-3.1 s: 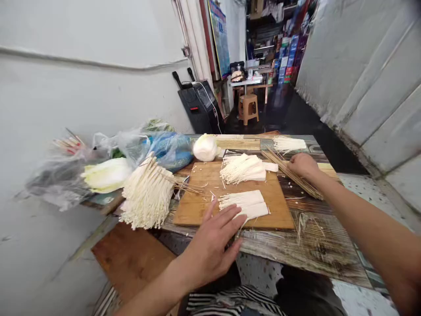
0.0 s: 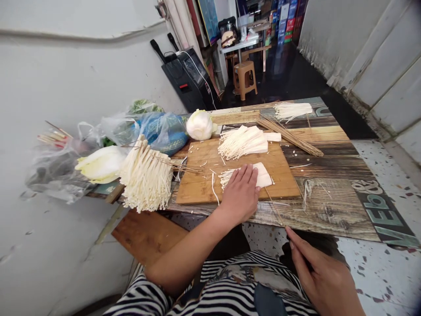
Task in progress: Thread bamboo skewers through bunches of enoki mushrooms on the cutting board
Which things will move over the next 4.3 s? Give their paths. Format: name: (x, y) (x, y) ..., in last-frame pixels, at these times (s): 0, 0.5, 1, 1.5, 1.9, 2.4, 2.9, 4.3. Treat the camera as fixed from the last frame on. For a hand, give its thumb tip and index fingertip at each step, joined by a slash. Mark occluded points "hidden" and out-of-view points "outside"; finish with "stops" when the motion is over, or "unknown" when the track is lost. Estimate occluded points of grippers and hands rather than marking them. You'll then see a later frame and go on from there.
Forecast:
bamboo skewer: (276, 208) (272, 202) (269, 198) (267, 194) (266, 193) (266, 191) (266, 191) (264, 187)
right hand: (295, 249)/(288, 227) (290, 236)/(282, 215) (294, 234)/(278, 214) (289, 227)/(276, 210) (285, 220)/(273, 207) (281, 213)/(271, 201) (281, 210)/(269, 199) (274, 198)/(267, 190)

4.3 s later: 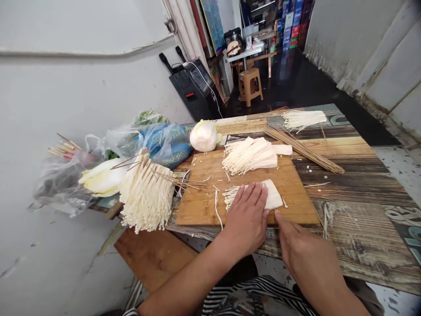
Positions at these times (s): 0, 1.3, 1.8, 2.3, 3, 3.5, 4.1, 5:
right hand: (288, 227)/(278, 214) (299, 251)/(277, 213) unknown

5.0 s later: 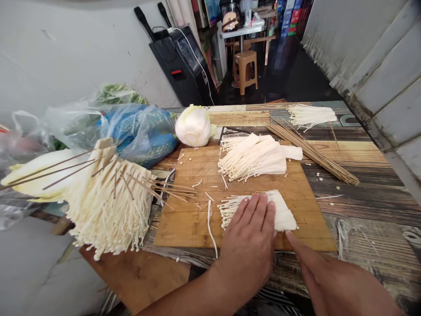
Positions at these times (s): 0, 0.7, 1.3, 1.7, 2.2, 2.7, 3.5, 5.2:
flat enoki mushroom bunch: (269, 211) (269, 211) (269, 211) (306, 207) (273, 214) (273, 210) (272, 219) (315, 105)
bamboo skewer: hidden hidden (291, 249) (368, 311) (273, 252) (272, 248) hidden (338, 115)
left hand: (272, 234)/(274, 206) (273, 231)/(274, 205) (272, 230)/(260, 199) (255, 246)/(230, 194) (249, 271)/(250, 231) (259, 264)/(261, 230) (262, 260)/(250, 213) (244, 247)/(252, 226)
right hand: (310, 266)/(289, 237) (304, 258)/(287, 235) (304, 272)/(292, 262) outside (297, 282)/(289, 270) (311, 284)/(282, 253) (309, 313)/(276, 289) (335, 105)/(334, 113)

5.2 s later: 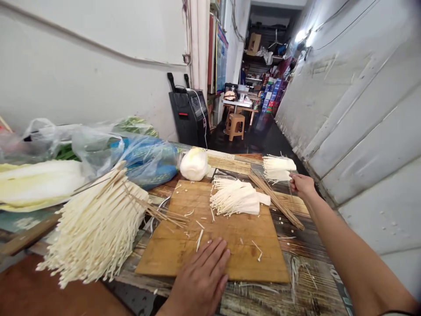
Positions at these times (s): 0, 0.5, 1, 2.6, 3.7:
narrow enoki mushroom bunch: hidden hidden (236, 208) (240, 240) (238, 244)
left hand: (224, 272)/(233, 252) (227, 275)/(231, 251) (229, 227)/(233, 209) (241, 276)/(248, 259) (241, 305)/(250, 288)
right hand: (288, 172)/(288, 176) (256, 180)/(257, 185) (248, 185)/(248, 187) (243, 178)/(250, 185) unknown

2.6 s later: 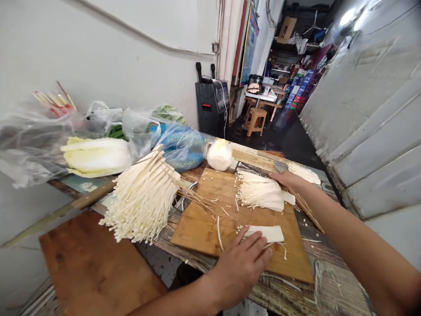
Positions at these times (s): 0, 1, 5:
left hand: (264, 266)/(272, 252) (266, 292)/(276, 279) (101, 113)/(120, 107)

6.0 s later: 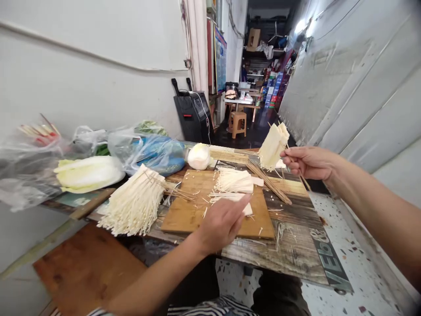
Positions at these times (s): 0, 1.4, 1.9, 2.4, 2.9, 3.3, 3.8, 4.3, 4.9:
bundle of skewered enoki mushrooms: (274, 146) (272, 161) stops
bamboo skewer: hidden hidden hidden hidden (257, 157) (270, 201) (260, 245) (258, 246) (265, 237)
left hand: (242, 214)/(252, 195) (211, 228)/(222, 214) (233, 224)/(241, 215) (247, 212)/(243, 197) (247, 216)/(244, 200) (246, 219)/(245, 202) (244, 216)/(243, 200) (245, 216)/(240, 201) (247, 211)/(243, 198)
right hand: (284, 154)/(283, 155) (283, 168)/(283, 167) (275, 185)/(276, 189) (270, 182)/(273, 179) (265, 173)/(267, 171) (275, 216)/(273, 207) (275, 296)/(273, 268) (275, 302)/(272, 272) (278, 285)/(276, 257)

